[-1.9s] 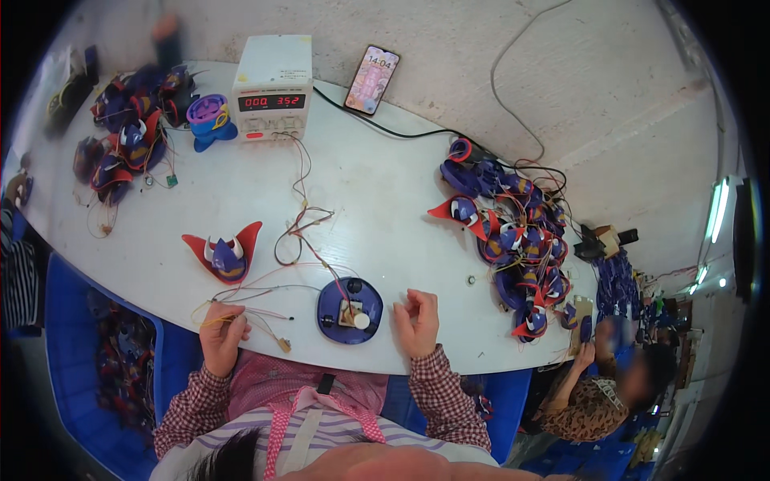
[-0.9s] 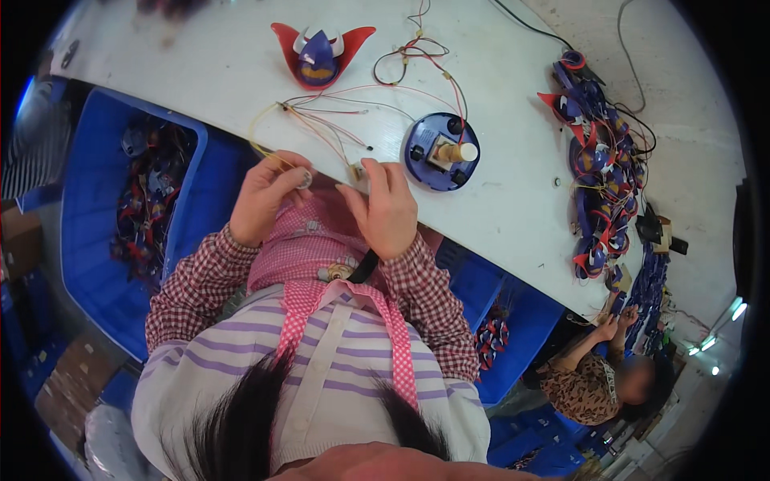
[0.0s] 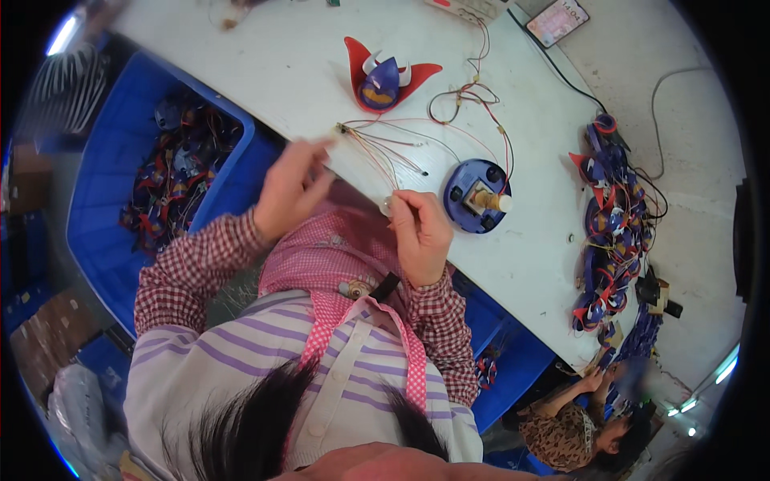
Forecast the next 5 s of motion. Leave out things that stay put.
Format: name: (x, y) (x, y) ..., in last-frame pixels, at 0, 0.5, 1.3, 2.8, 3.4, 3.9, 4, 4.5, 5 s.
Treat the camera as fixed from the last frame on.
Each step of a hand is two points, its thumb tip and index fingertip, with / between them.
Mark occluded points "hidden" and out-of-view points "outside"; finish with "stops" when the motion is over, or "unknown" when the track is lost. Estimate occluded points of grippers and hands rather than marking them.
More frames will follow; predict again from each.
wired test probe with wooden handle: (490, 201) (490, 201) (490, 201) (490, 201) (495, 200) (492, 197) (492, 198) (488, 197) (480, 216)
wire harness with speaker and circuit boards: (375, 154) (373, 151) (375, 153) (392, 154) (383, 145) stops
left hand: (333, 179)/(339, 149) (338, 133)/(343, 123) (337, 135)/(341, 125) (414, 215)/(431, 190) (463, 230)/(488, 166) (457, 224)/(484, 160) (455, 225)/(484, 162) (452, 222)/(479, 162) (450, 215)/(479, 159)
right hand: (389, 210)/(397, 190) (403, 199)/(402, 184) (393, 202)/(395, 188) (414, 224)/(419, 210) (471, 198)/(490, 186) (469, 195)/(484, 184) (469, 196)/(484, 185) (469, 193)/(481, 185) (474, 205)/(486, 198)

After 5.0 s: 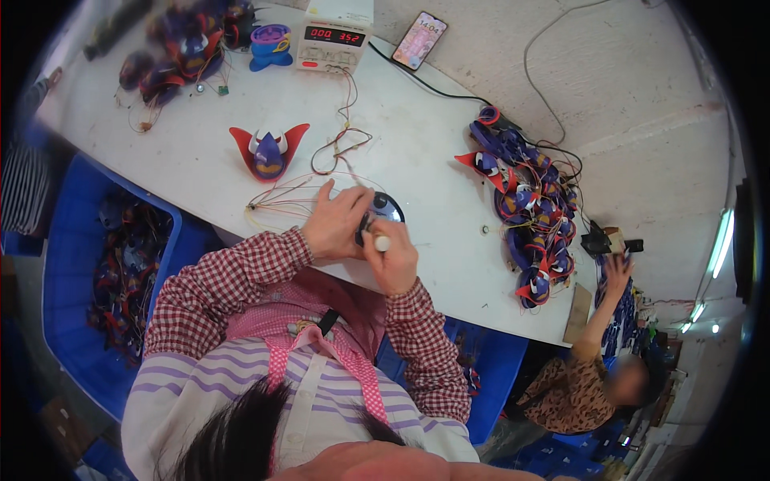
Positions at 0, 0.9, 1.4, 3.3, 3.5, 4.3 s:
purple toy head with red collar: (268, 154) (281, 145) (298, 144) hidden hidden hidden
round blue toy base: (380, 216) (372, 226) (359, 232) hidden hidden hidden
wired test probe with wooden handle: (379, 239) (440, 214) stops
wire harness with speaker and circuit boards: (279, 207) (309, 195) (336, 199) hidden hidden hidden
left hand: (363, 248)/(372, 191) (283, 163)/(257, 139) (297, 158)/(301, 144) unknown
right hand: (373, 233)/(381, 222) (264, 206)/(257, 197) (361, 185)/(363, 179) (236, 219)/(250, 192) (239, 228)/(248, 202) (502, 155)/(505, 152)

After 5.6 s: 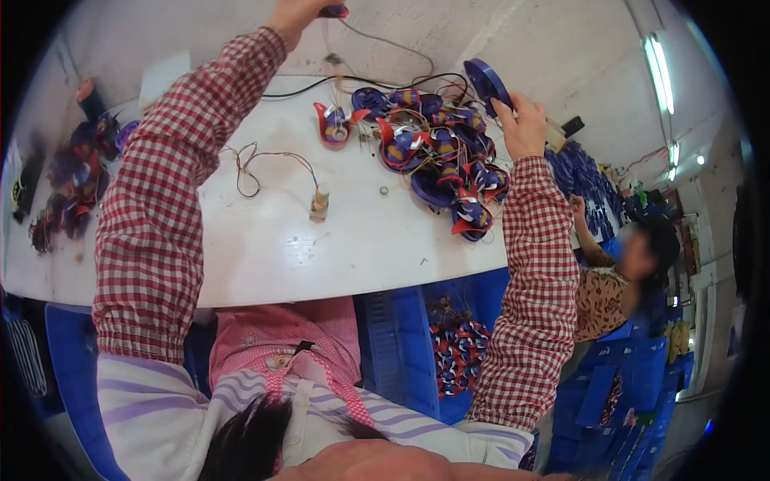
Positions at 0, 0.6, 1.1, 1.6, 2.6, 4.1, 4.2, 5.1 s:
wired test probe with wooden handle: (319, 206) (319, 206) (319, 206) (319, 206) (270, 235) (264, 238) stops
purple toy head with red collar: (332, 11) (94, 130) (169, 214) (166, 235) stops
round blue toy base: (488, 87) (313, 217) (279, 245) (280, 235) (277, 237) (268, 241) stops
wire harness with speaker and circuit boards: (336, 84) (138, 247) (180, 304) (174, 292) (174, 292) (181, 308) (181, 307) (202, 299)
left hand: outside (92, 154)/(101, 122) (170, 232)/(172, 212) (137, 243)/(135, 228) (251, 235)/(248, 224) (169, 292)/(172, 282) (170, 292)/(173, 283) (162, 293)/(153, 269)
right hand: (498, 101)/(505, 94) (363, 239)/(351, 231) (306, 242)/(290, 234) (337, 206)/(356, 179) (270, 243)/(266, 227) (246, 351)/(242, 338) (239, 347)/(235, 332) (218, 345)/(211, 336)

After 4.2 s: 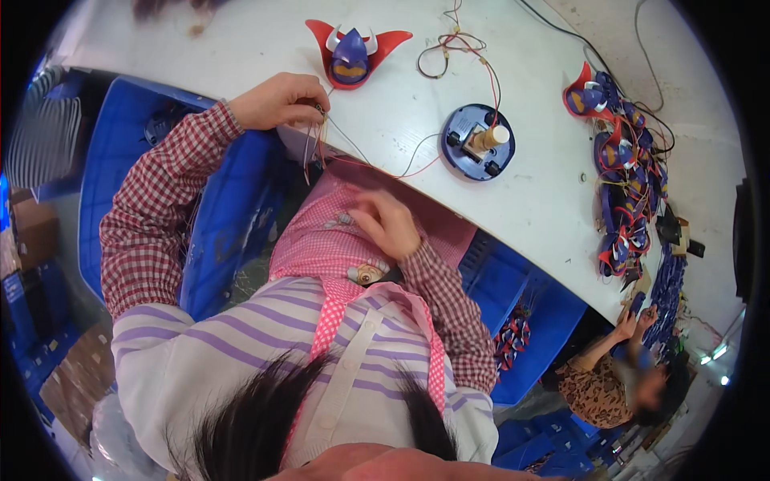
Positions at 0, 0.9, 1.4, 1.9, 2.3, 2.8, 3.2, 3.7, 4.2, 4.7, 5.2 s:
wire harness with speaker and circuit boards: (316, 139) (340, 143) (318, 152) (308, 144) (318, 138) (323, 138) (321, 136) (322, 136) (322, 136) (322, 134) (322, 141)
left hand: (316, 117)/(326, 109) (309, 113)/(317, 80) (327, 193)/(333, 189) (311, 185)/(316, 187) (306, 188)/(310, 180) (282, 108)/(293, 90) (288, 106)/(296, 97) (288, 106)/(298, 97) (285, 107)/(296, 94) (336, 194)/(322, 165) (336, 179)/(346, 178)
right hand: (356, 219)/(361, 199) (331, 202)/(326, 187) (334, 205)/(339, 189) (335, 197)/(335, 183) (357, 182)/(353, 167) (369, 176)/(361, 162) (365, 175)/(362, 156) (365, 176)/(363, 159) (365, 175)/(361, 159) (365, 178)/(364, 159) (387, 143)/(388, 124)

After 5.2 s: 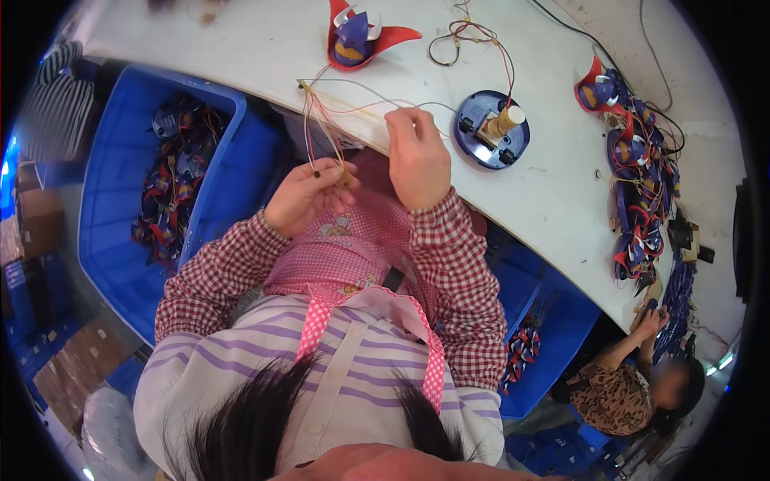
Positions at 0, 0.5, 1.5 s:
left hand: (341, 167)/(352, 167) (344, 156)/(349, 166) (377, 195)/(374, 162)
right hand: (395, 129)/(396, 108) (364, 185)/(364, 172) (485, 163)/(519, 145)

